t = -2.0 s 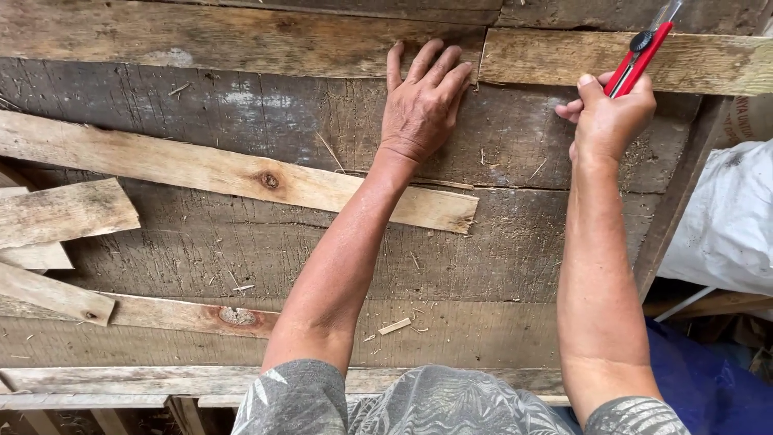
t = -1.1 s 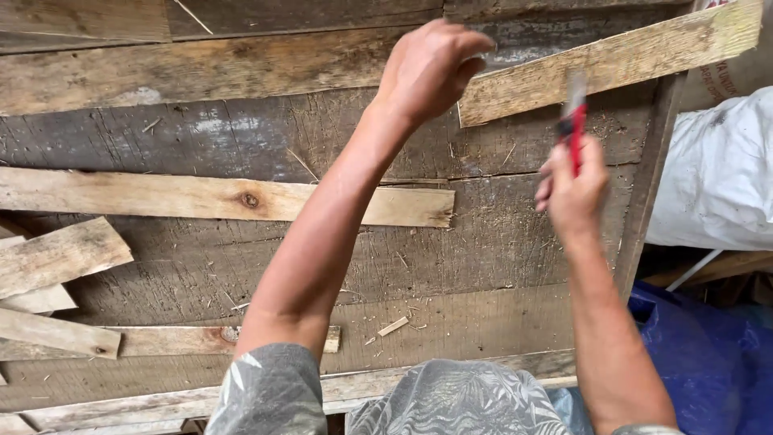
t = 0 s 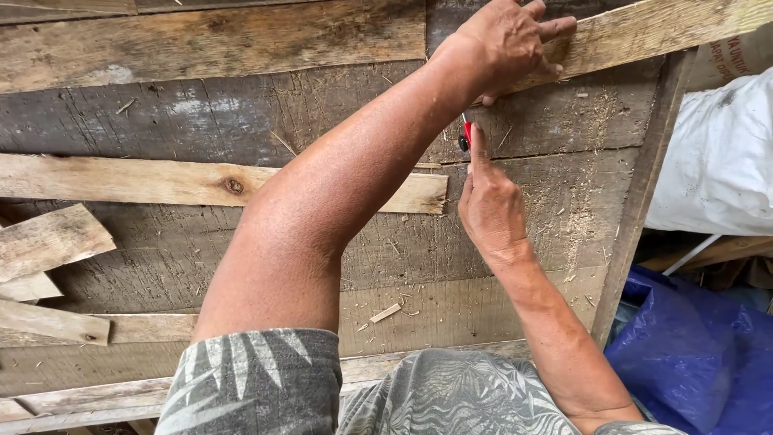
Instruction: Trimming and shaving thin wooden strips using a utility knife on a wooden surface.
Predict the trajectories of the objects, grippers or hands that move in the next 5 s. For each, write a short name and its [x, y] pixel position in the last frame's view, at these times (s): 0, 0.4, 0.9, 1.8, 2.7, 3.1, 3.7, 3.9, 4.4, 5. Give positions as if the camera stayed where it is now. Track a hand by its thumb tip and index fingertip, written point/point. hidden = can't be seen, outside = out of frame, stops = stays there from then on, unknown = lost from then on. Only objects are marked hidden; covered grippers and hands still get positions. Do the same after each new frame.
red utility knife: [467, 135] [465, 145] [476, 135] [473, 137] [560, 153] [569, 49] [585, 86] [605, 71] [559, 37] [599, 10]
short yellowish wooden strip: [616, 37] [620, 36] [626, 33] [617, 36] [620, 29] [618, 21] [613, 32] outside outside outside
left hand: [495, 105]/[568, 75] [488, 105]/[566, 75] [501, 101]/[572, 71] [489, 94]/[566, 78] [467, 68]/[453, 23] [463, 102]/[443, 77] [474, 113]/[477, 119] [499, 182]/[502, 182] [415, 42]/[407, 12] [430, 39]/[423, 9]
right hand: [472, 172]/[483, 128] [470, 181]/[480, 140] [479, 164]/[489, 125] [476, 176]/[486, 130] [521, 164]/[534, 163] [519, 63]/[537, 68] [527, 82]/[550, 92] [546, 62]/[571, 74] [506, 40]/[524, 52] [541, 36]/[557, 33]

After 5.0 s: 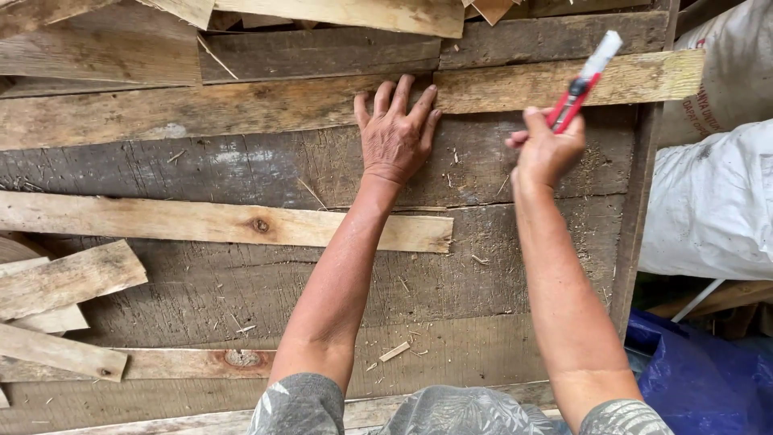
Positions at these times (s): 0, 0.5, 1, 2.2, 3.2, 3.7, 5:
red utility knife: [577, 92] [609, 84] [599, 82] [719, 78] [732, 83] [684, 107] [684, 125]
short yellowish wooden strip: [568, 83] [571, 84] [561, 86] [589, 88] [574, 88] [564, 85] hidden
left hand: [438, 111]/[432, 89] [441, 113]/[434, 88] [441, 110]/[436, 89] [529, 113]/[544, 87] [616, 103]/[636, 67] [624, 105]/[643, 62] unknown
right hand: [531, 110]/[544, 108] [558, 100]/[572, 103] [551, 99]/[564, 102] [683, 90]/[699, 78] [703, 92]/[715, 84] [672, 137]/[707, 96] [681, 151]/[707, 111]

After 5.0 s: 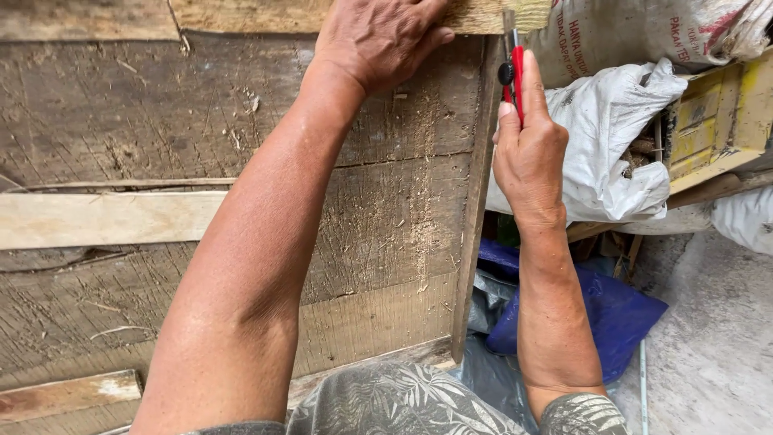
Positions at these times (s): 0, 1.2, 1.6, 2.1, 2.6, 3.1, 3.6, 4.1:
red utility knife: [513, 70] [515, 23] [515, 39] [512, 61] [505, 94] [520, 31] [516, 31] [539, 89]
right hand: [511, 104]/[536, 52] [515, 79]/[540, 14] [508, 88]/[535, 27] [507, 109]/[533, 52] [503, 139]/[522, 89] [514, 77]/[544, 19] [510, 77]/[537, 18] [525, 122]/[550, 77]

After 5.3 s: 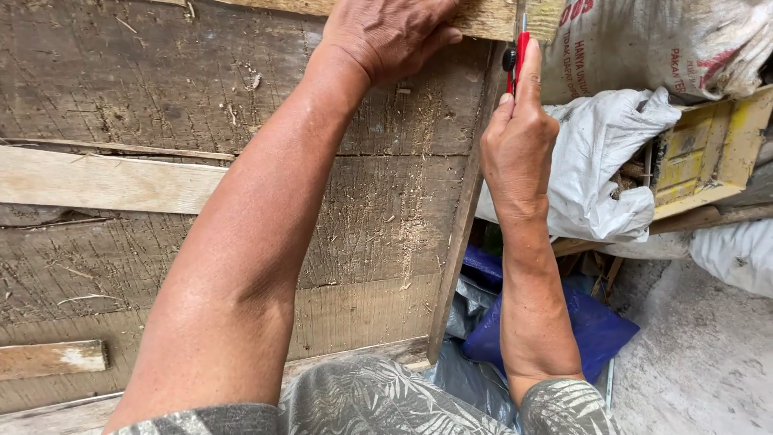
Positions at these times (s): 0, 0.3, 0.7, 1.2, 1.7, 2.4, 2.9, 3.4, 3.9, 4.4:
red utility knife: [518, 58] [507, 81] [545, 112] [568, 179] [510, 188] [400, 123] [396, 143] [399, 170] [415, 172] [400, 130]
short yellowish wooden strip: [374, 7] outside outside outside [291, 118] [273, 120] [272, 118] [269, 121] [273, 123] [270, 114]
right hand: [512, 101]/[541, 44] [504, 121]/[532, 72] [526, 147]/[557, 112] [545, 194]/[564, 171] [498, 208]/[526, 177] [408, 154]/[415, 111] [405, 176]/[409, 131] [408, 201]/[417, 159] [419, 197]/[427, 158] [404, 160]/[415, 120]

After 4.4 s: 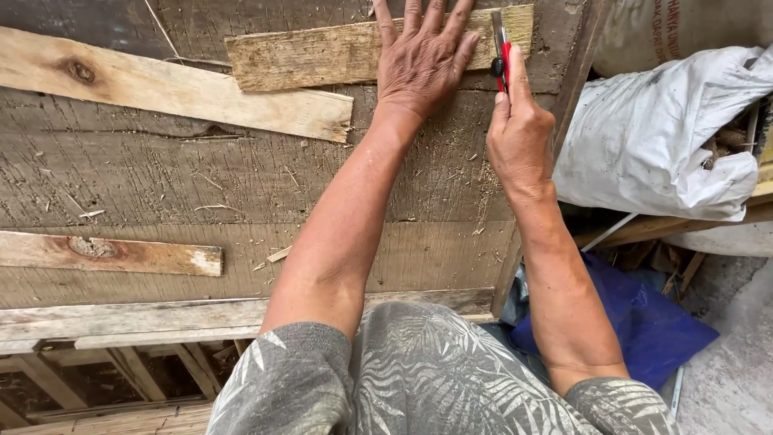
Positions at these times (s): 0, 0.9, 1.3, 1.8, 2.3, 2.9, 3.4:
red utility knife: [502, 60] [493, 110] [489, 105] [492, 128] [495, 172] [504, 218] [444, 236]
short yellowish wooden strip: [380, 50] [387, 55] [386, 50] [396, 44] [416, 53] [354, 250] [335, 271]
left hand: [477, 36]/outside [480, 35]/outside [489, 52]/outside [491, 64]/outside [477, 37]/[483, 27] [417, 243]/[405, 241] [378, 300]/[362, 277]
right hand: [502, 94]/[521, 48] [487, 137]/[507, 102] [484, 136]/[508, 100] [490, 159]/[507, 119] [481, 193]/[490, 194] [477, 222]/[483, 217] [421, 245]/[432, 234]

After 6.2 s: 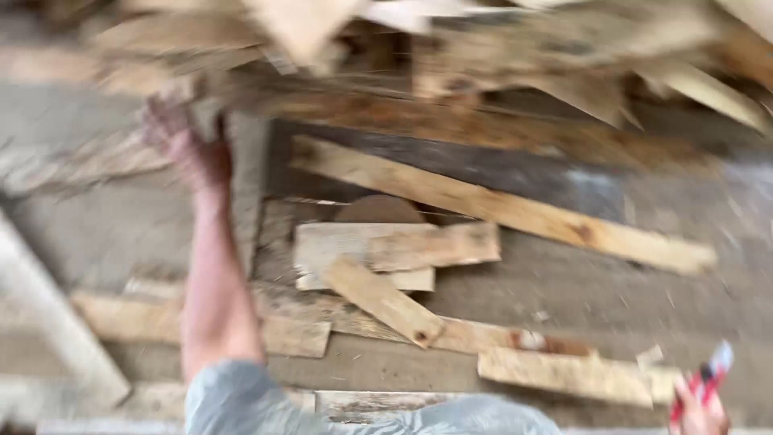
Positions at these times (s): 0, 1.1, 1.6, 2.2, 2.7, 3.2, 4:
red utility knife: [704, 384] outside [762, 395] outside outside outside outside
short yellowish wooden strip: [580, 378] outside outside outside outside outside [763, 171]
left hand: [222, 111]/[169, 92] outside outside outside outside outside [732, 186]/[759, 154]
right hand: [679, 378]/[687, 379] outside [743, 419]/[743, 412] outside outside outside outside

